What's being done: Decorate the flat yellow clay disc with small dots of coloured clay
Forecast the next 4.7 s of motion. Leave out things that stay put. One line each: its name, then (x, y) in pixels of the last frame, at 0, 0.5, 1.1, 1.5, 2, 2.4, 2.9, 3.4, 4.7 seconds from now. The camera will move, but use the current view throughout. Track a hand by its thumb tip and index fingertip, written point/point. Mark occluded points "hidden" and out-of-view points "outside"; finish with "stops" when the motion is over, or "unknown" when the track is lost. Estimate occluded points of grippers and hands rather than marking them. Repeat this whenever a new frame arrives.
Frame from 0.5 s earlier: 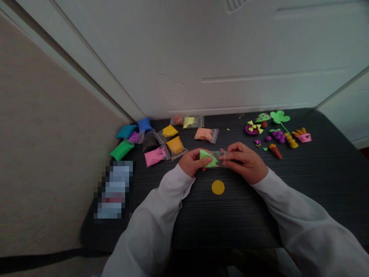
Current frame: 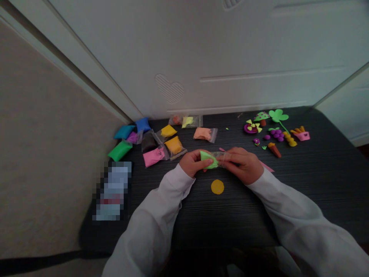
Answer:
small zip bag of light green clay: (212, 159) (211, 160) (209, 161) (208, 160) (209, 162) (207, 158) (201, 149) (201, 151) (210, 158)
left hand: (213, 161)/(212, 159) (214, 162)/(212, 160) (213, 163)/(210, 158) (211, 163)/(208, 157) (213, 166)/(210, 160) (209, 158)/(205, 154) (203, 151)/(199, 146) (203, 150)/(199, 147) (210, 160)/(213, 149)
right hand: (223, 163)/(216, 160) (221, 165)/(216, 161) (220, 166)/(214, 161) (222, 165)/(219, 162) (219, 168)/(213, 165) (229, 157)/(227, 155) (233, 150)/(234, 150) (236, 148)/(236, 149) (222, 161)/(222, 162)

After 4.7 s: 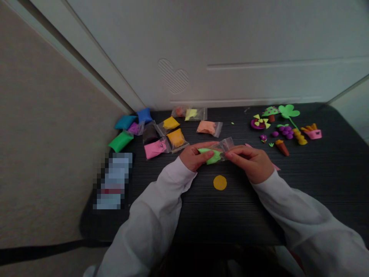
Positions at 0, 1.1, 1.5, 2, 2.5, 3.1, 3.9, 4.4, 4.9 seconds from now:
small zip bag of light green clay: (214, 153) (208, 159) (210, 161) (205, 151) (195, 145) (199, 144) (202, 145) (205, 145) (202, 141)
left hand: (214, 155)/(218, 144) (207, 151)/(206, 151) (212, 152)/(211, 151) (203, 142)/(202, 143) (188, 133)/(187, 134) (205, 144)/(206, 139) (210, 148)/(212, 142) (209, 150)/(209, 142) (213, 132)/(212, 127)
right hand: (228, 157)/(227, 157) (226, 165)/(225, 164) (227, 162)/(226, 162) (228, 158)/(227, 158) (239, 142)/(235, 143) (241, 140)/(240, 146) outside outside/(332, 134) (232, 146)/(228, 142)

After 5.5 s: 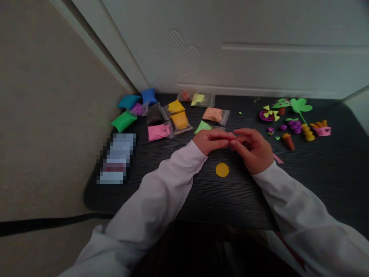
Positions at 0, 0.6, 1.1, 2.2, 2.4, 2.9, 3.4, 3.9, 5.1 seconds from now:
left hand: (229, 144)/(235, 138) (231, 148)/(236, 144) (227, 142)/(224, 139) (227, 142)/(226, 142) (227, 143)/(227, 140) (227, 147)/(227, 143) (230, 145)/(228, 145) (229, 143)/(227, 143) (229, 142)/(227, 142)
right hand: (231, 146)/(235, 133) (230, 147)/(231, 134) (233, 146)/(232, 133) (230, 149)/(226, 137) (230, 149)/(227, 139) (234, 149)/(230, 142) (235, 148)/(232, 144) (236, 147)/(231, 140) (240, 145)/(248, 144)

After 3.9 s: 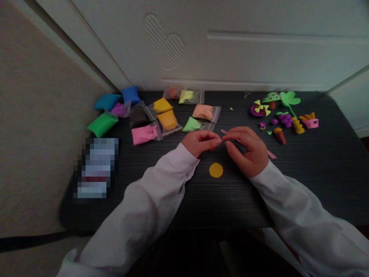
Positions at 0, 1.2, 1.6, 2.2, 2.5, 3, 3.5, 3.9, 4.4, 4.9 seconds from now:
right hand: (229, 146)/(224, 139) (233, 144)/(241, 142) (227, 145)/(228, 138) (229, 147)/(227, 133) (229, 147)/(224, 136) (234, 139)/(235, 129) (241, 135)/(240, 126) (252, 137)/(250, 124) (251, 133)/(249, 125) (246, 135)/(246, 124)

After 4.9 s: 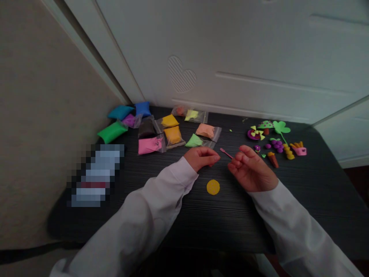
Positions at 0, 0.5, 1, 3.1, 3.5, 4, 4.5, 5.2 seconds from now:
left hand: (221, 158)/(218, 158) (205, 142)/(203, 142) (205, 144)/(203, 141) (205, 143)/(206, 143) stops
right hand: (243, 157)/(244, 148) (238, 155)/(237, 149) (227, 157)/(227, 152) (226, 163)/(224, 162) (223, 161)/(223, 151) (227, 157)/(224, 152) (226, 161)/(225, 153) (226, 162)/(225, 151)

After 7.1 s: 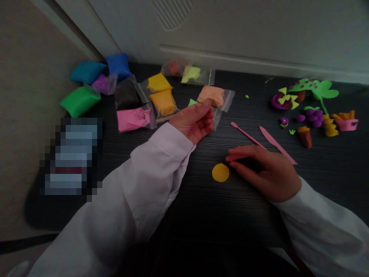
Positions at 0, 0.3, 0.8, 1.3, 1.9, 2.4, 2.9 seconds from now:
left hand: (209, 101)/(209, 110) (207, 98)/(211, 108) (207, 97)/(211, 109) (213, 96)/(213, 109) stops
right hand: (237, 168)/(230, 153) (236, 168)/(227, 157) (243, 171)/(230, 157) (240, 190)/(228, 183) (232, 203)/(225, 189) (231, 207)/(223, 187) (230, 208)/(223, 188)

